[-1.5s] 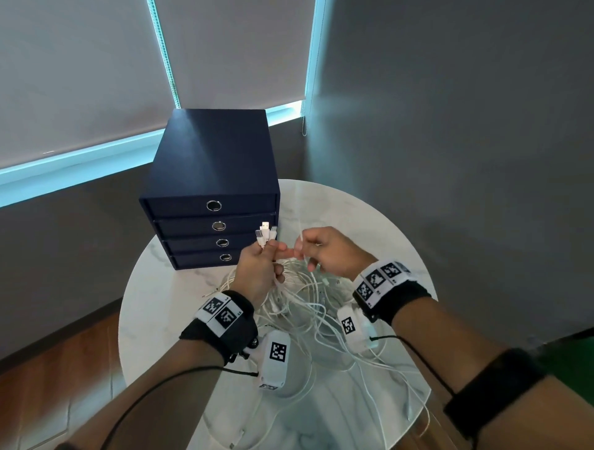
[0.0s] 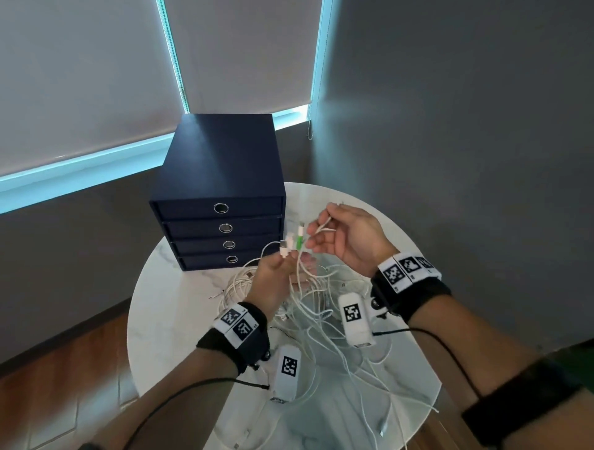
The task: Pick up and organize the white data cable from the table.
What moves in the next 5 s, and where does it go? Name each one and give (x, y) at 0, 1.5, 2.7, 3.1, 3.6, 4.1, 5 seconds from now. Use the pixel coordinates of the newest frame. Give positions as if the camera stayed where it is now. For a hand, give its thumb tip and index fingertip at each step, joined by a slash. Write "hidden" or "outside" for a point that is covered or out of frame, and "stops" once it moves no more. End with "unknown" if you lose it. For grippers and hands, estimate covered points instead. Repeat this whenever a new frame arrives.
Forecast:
bunch of white data cables: (302, 288) (278, 298) (285, 300) (278, 300) (282, 292) (298, 277) (301, 301)
left hand: (293, 253)/(307, 260) (258, 235)/(269, 250) (260, 261)/(276, 266) (263, 252)/(280, 256) (256, 240)/(264, 247) (213, 227)/(219, 233) (288, 262)/(296, 270)
right hand: (329, 206)/(321, 222) (272, 236)/(276, 252) (285, 249)/(277, 266) (273, 273)/(273, 289) (286, 276)/(281, 319) (388, 303)/(405, 316) (290, 244)/(291, 227)

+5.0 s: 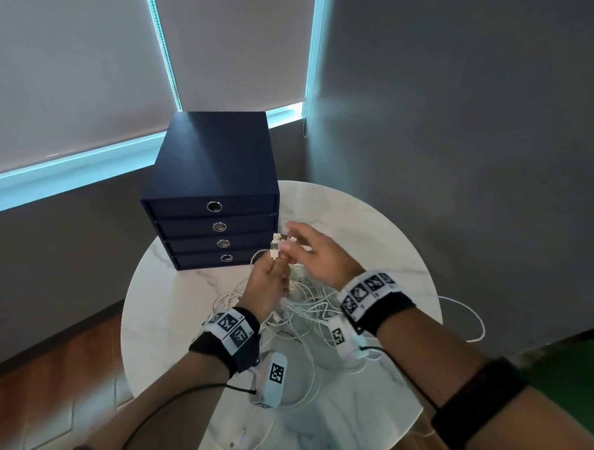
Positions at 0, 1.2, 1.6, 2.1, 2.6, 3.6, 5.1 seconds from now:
bunch of white data cables: (295, 299) (275, 283) (283, 270) (314, 287) (295, 332) (275, 314) (268, 288)
left hand: (282, 260)/(290, 268) (265, 238)/(273, 248) (246, 231)/(251, 236) (218, 248)/(223, 253) (243, 276)/(245, 286) (247, 267)/(253, 275) (236, 252)/(249, 250)
right hand: (284, 242)/(284, 225) (265, 284)/(273, 300) (292, 279)/(313, 297) (423, 275)/(430, 285) (374, 319)/(388, 310) (300, 245)/(298, 252) (276, 293)/(277, 297)

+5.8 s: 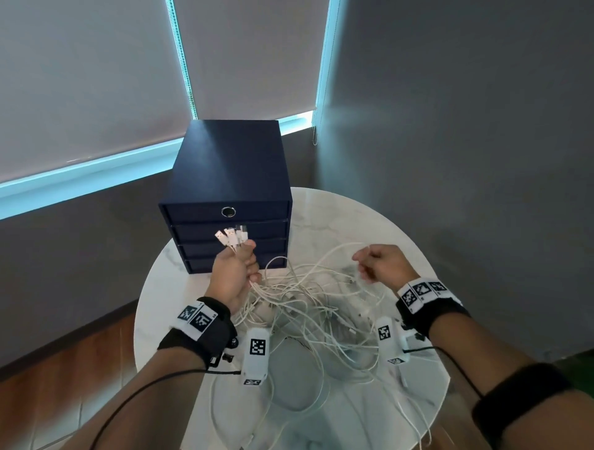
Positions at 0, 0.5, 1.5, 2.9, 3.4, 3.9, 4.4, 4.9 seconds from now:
bunch of white data cables: (292, 297) (296, 299) (289, 309) (290, 310) (294, 315) (287, 322) (297, 320) (299, 318)
left hand: (248, 243)/(251, 251) (284, 254)/(287, 261) (269, 262)/(267, 274) (268, 257)/(267, 263) (289, 269)/(290, 271) (279, 286)/(277, 287) (278, 282)/(275, 280) (276, 298)/(278, 292)
right hand: (361, 259)/(355, 263) (323, 232)/(294, 241) (321, 201)/(312, 213) (384, 140)/(377, 145) (316, 237)/(312, 239) (290, 266)/(288, 275) (347, 167)/(341, 175) (404, 199)/(399, 201)

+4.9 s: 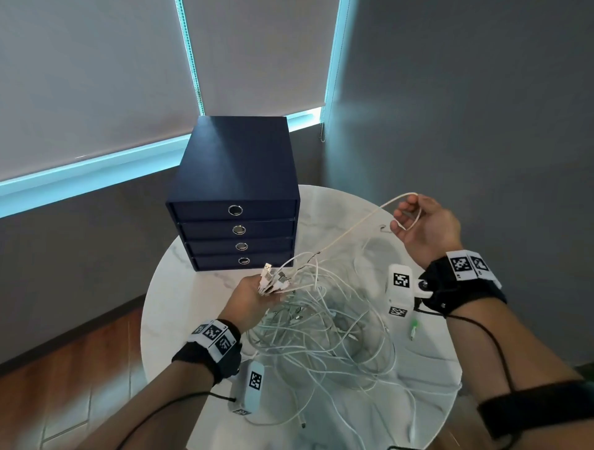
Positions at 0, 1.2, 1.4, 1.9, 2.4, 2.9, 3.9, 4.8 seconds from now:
bunch of white data cables: (306, 320) (308, 320) (308, 319) (301, 319) (305, 319) (306, 325) (317, 330) (306, 335)
left hand: (283, 299)/(285, 292) (301, 266)/(301, 276) (305, 265)/(305, 270) (294, 277)/(291, 274) (303, 280)/(301, 279) (311, 286)/(306, 289) (305, 277)/(305, 283) (299, 283)/(295, 290)
right hand: (417, 199)/(411, 201) (349, 239)/(345, 230) (309, 260)/(306, 251) (302, 252)/(301, 257) (320, 250)/(321, 250) (313, 288)/(321, 285) (358, 209)/(366, 190) (310, 281)/(299, 259)

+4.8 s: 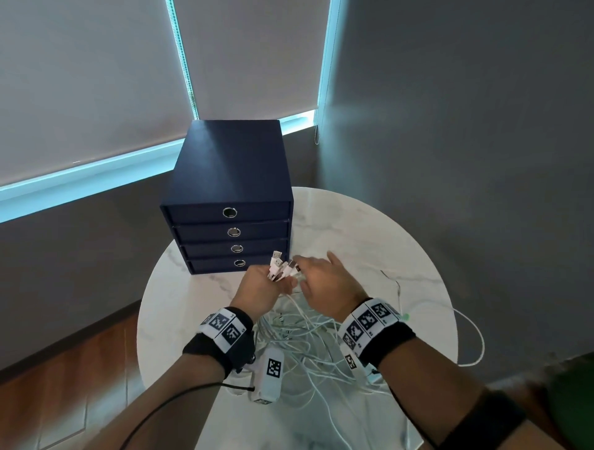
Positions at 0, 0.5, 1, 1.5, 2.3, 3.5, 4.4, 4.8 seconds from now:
bunch of white data cables: (302, 334) (306, 330) (299, 330) (291, 326) (296, 322) (267, 284) (279, 285) (287, 264)
left hand: (294, 283)/(290, 290) (282, 285)/(277, 288) (262, 276)/(259, 282) (284, 279)/(282, 280) (242, 240)/(254, 253) (164, 199)/(179, 207) (194, 199)/(211, 207) (245, 187)/(264, 201)
right hand: (304, 281)/(294, 260) (350, 183)/(342, 189) (448, 162)/(441, 162) (290, 268)/(290, 261) (392, 236)/(387, 238) (338, 308)/(345, 317) (404, 259)/(398, 264) (269, 289)/(280, 292)

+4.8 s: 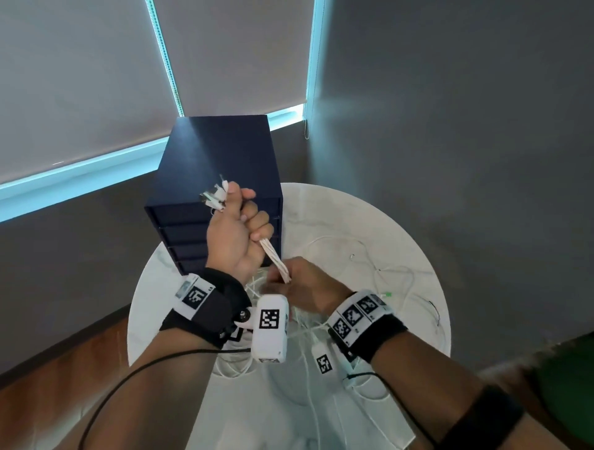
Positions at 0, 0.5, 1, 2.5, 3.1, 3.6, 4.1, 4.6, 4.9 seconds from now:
bunch of white data cables: (277, 263) (293, 239) (326, 237) (299, 266) (218, 182) (209, 184) (227, 188) (255, 189) (253, 173)
left hand: (230, 185)/(250, 198) (151, 167)/(168, 177) (166, 190)/(181, 198) (309, 234)/(299, 253) (166, 128)/(174, 148) (137, 132)/(146, 147) (171, 136)/(185, 150) (214, 140)/(226, 160) (202, 103)/(220, 128)
right hand: (259, 288)/(271, 291) (394, 285)/(411, 297) (486, 255)/(479, 257) (309, 232)/(315, 227) (338, 271)/(351, 270) (391, 276)/(400, 283) (386, 254)/(377, 264) (335, 224)/(331, 191) (287, 229)/(293, 232)

